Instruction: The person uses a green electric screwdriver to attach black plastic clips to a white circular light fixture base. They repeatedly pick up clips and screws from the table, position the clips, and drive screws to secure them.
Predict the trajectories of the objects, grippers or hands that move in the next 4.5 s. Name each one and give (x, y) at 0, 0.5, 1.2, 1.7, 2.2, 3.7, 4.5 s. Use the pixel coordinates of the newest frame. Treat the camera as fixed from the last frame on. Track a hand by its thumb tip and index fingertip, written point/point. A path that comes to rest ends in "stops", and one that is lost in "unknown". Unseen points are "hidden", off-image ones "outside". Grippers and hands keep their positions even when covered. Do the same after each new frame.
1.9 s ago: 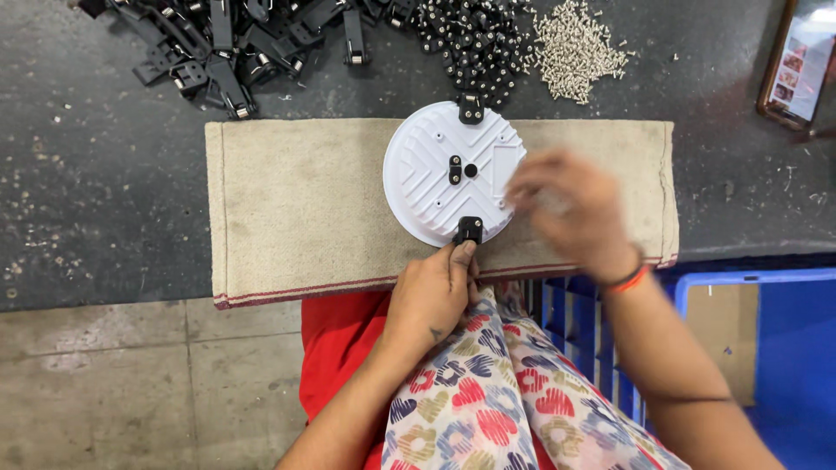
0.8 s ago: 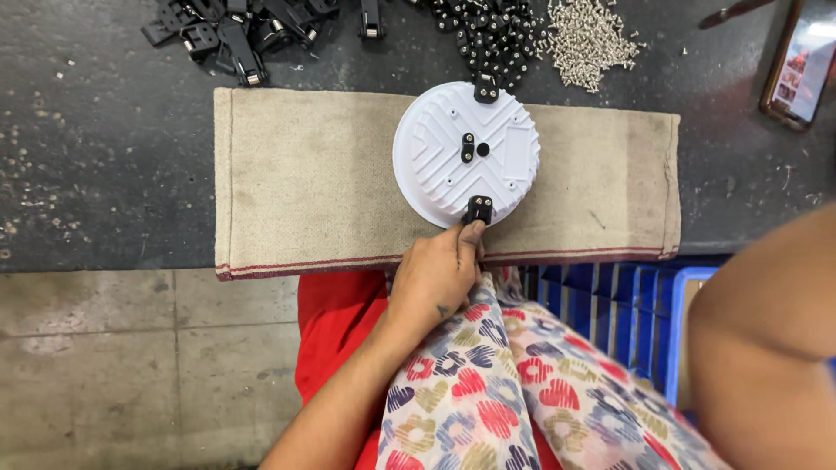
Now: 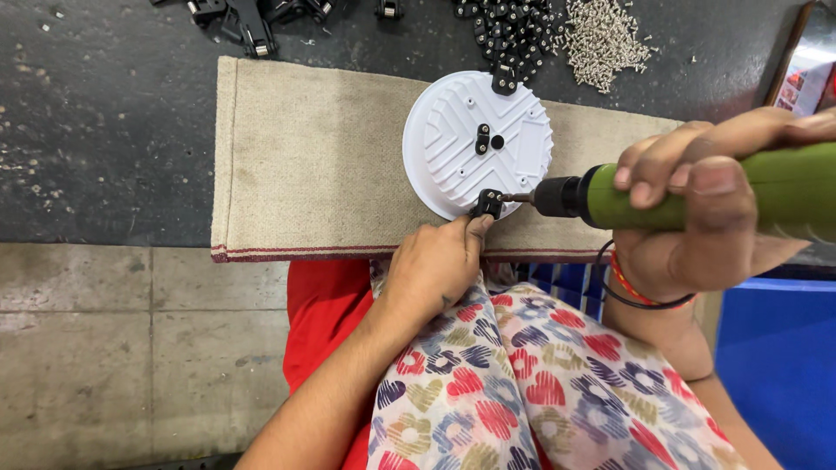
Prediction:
green electric screwdriver: (705, 193) (714, 190) (697, 184) (694, 178) (692, 158) (730, 153) (717, 94)
right hand: (729, 165)/(790, 135) (657, 163)/(745, 128) (691, 155)/(761, 123) (665, 158)/(734, 119) (695, 162)/(737, 83) outside/(773, 128) outside/(728, 61)

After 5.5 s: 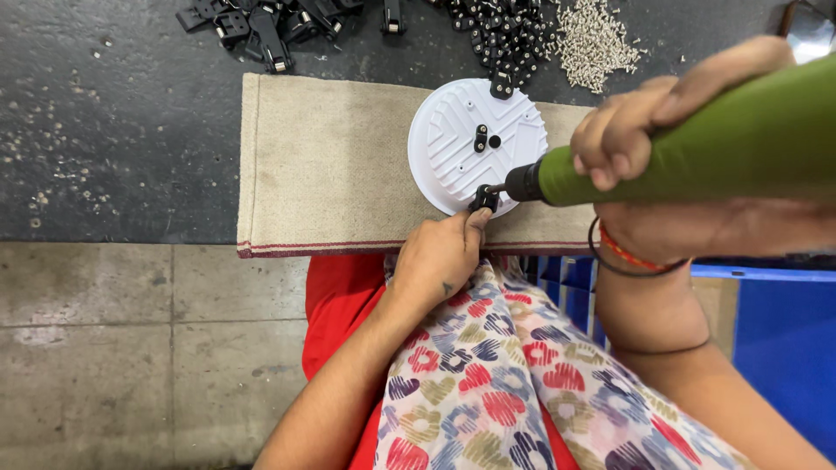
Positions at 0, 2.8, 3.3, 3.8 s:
green electric screwdriver: (692, 146) outside outside outside
white round light base: hidden hidden outside (488, 168)
right hand: outside/(692, 111) (687, 188)/(685, 185) outside outside

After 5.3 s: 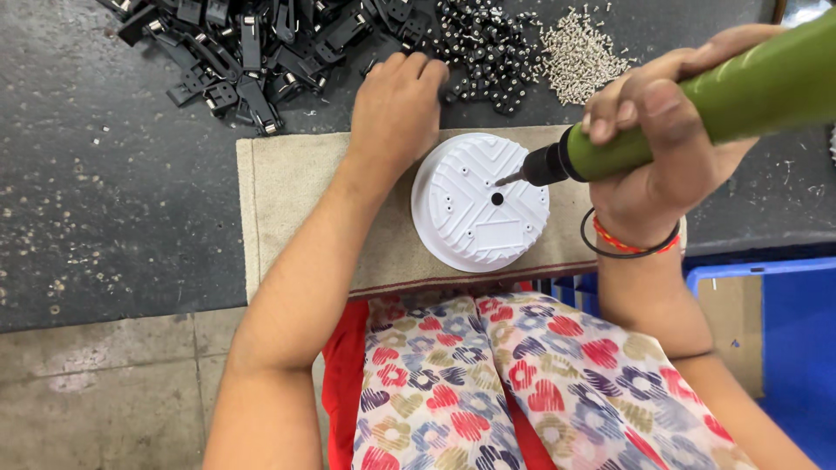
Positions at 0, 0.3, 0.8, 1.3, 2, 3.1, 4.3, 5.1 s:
green electric screwdriver: (699, 111) (684, 114) (707, 114) (714, 130) (706, 131) (683, 118) (673, 110) (765, 78)
small black cable clamp: hidden hidden (447, 114) (494, 178) (502, 182) (506, 183) (500, 181) (508, 192)
left hand: (434, 92)/(444, 72) (451, 102)/(450, 89) (451, 116)/(451, 107) (497, 180)/(498, 170) (493, 195)/(496, 184) (486, 197)/(492, 190) (466, 178)/(463, 143) (496, 251)/(507, 136)
right hand: (660, 87)/(699, 71) (615, 99)/(665, 72) (670, 98)/(716, 74) (708, 116)/(742, 101) (698, 113)/(725, 103) (636, 100)/(681, 87) (637, 90)/(668, 73) (826, 59)/(803, 63)

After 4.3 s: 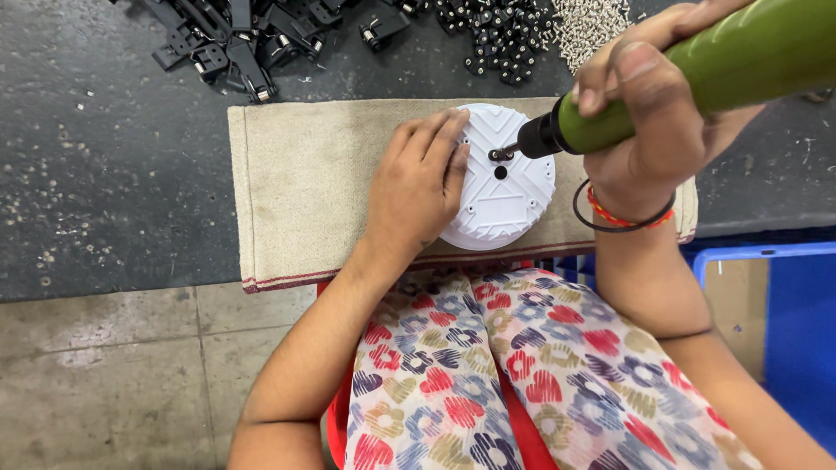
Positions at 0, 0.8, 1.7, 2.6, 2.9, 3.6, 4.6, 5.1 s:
green electric screwdriver: (686, 78) (816, 49) (744, 162) (692, 164) (680, 161) (825, 161) outside outside
white round light base: (490, 176) (493, 182) (467, 161) (467, 161) (467, 161) (467, 161) (467, 161) (461, 155)
black plastic spring clip: (384, 29) (384, 29) hidden (384, 52) (398, 71) (393, 75) (369, 48) (427, 108)
left hand: (465, 150)/(462, 112) (494, 227)/(508, 105) (400, 61)/(407, 33) (421, 59)/(387, 52) (425, 83)/(398, 68) (422, 88)/(391, 74) (402, 55)/(369, 60) (428, 123)/(418, 130)
right hand: (648, 49)/(683, 30) outside/(832, 17) (690, 138)/(727, 116) (631, 139)/(689, 111) (583, 147)/(642, 123) (790, 165)/outside (582, 204)/(621, 147) (485, 134)/(491, 93)

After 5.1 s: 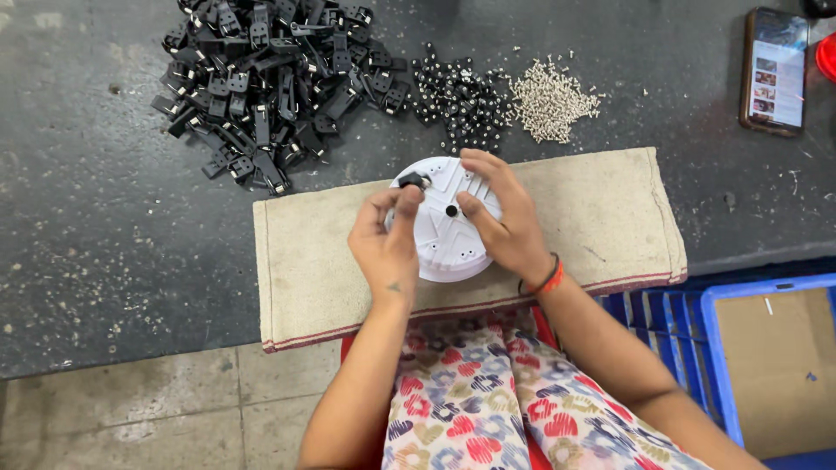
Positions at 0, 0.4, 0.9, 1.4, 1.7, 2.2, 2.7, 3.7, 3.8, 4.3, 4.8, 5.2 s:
black plastic spring clip: (413, 181) (483, 266) (469, 305) (472, 295) (473, 256) (468, 270) (465, 265) (477, 259) stops
left hand: (414, 194)/(407, 200) (482, 289)/(474, 270) (483, 338)/(470, 313) (483, 314)/(460, 293) (479, 268)/(458, 253) (469, 282)/(453, 294) (470, 276)/(483, 298) (479, 272)/(490, 299) stops
right hand: (464, 198)/(465, 164) (499, 264)/(457, 263) (481, 325)/(460, 284) (493, 314)/(480, 293) (477, 282)/(477, 284) (470, 301)/(475, 306) (599, 152)/(589, 143) (523, 229)/(523, 215) (502, 257)/(502, 240) (498, 249)/(490, 235) (491, 249)/(485, 237) (539, 206)/(538, 196)

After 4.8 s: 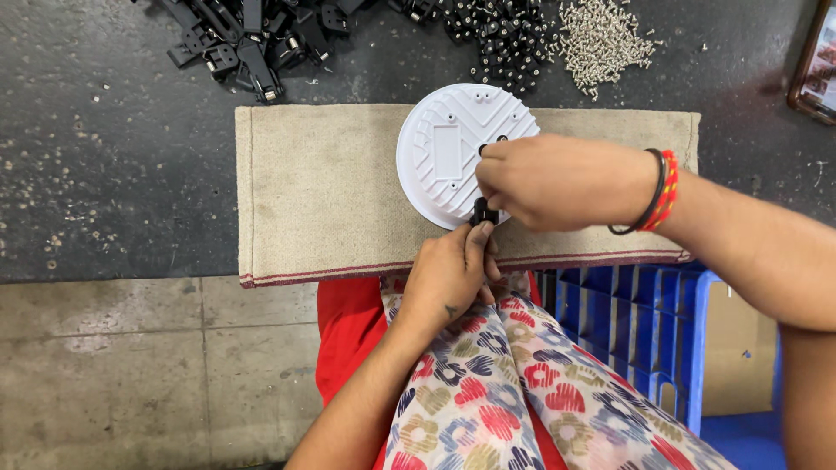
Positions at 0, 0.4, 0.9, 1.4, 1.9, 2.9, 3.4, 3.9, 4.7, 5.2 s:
green electric screwdriver: hidden hidden hidden hidden hidden hidden (790, 1) (771, 92) (701, 184) (695, 178)
small silver screw: hidden hidden (590, 96) (537, 156) (485, 199) stops
right hand: (502, 205)/(497, 192) (564, 165)/(565, 153) (596, 104)/(603, 95) (552, 159)/(550, 153) (494, 202)/(494, 193) (494, 205)/(498, 193) (590, 181)/(618, 152) outside (671, 151)/(731, 122) (647, 149)/(726, 87)

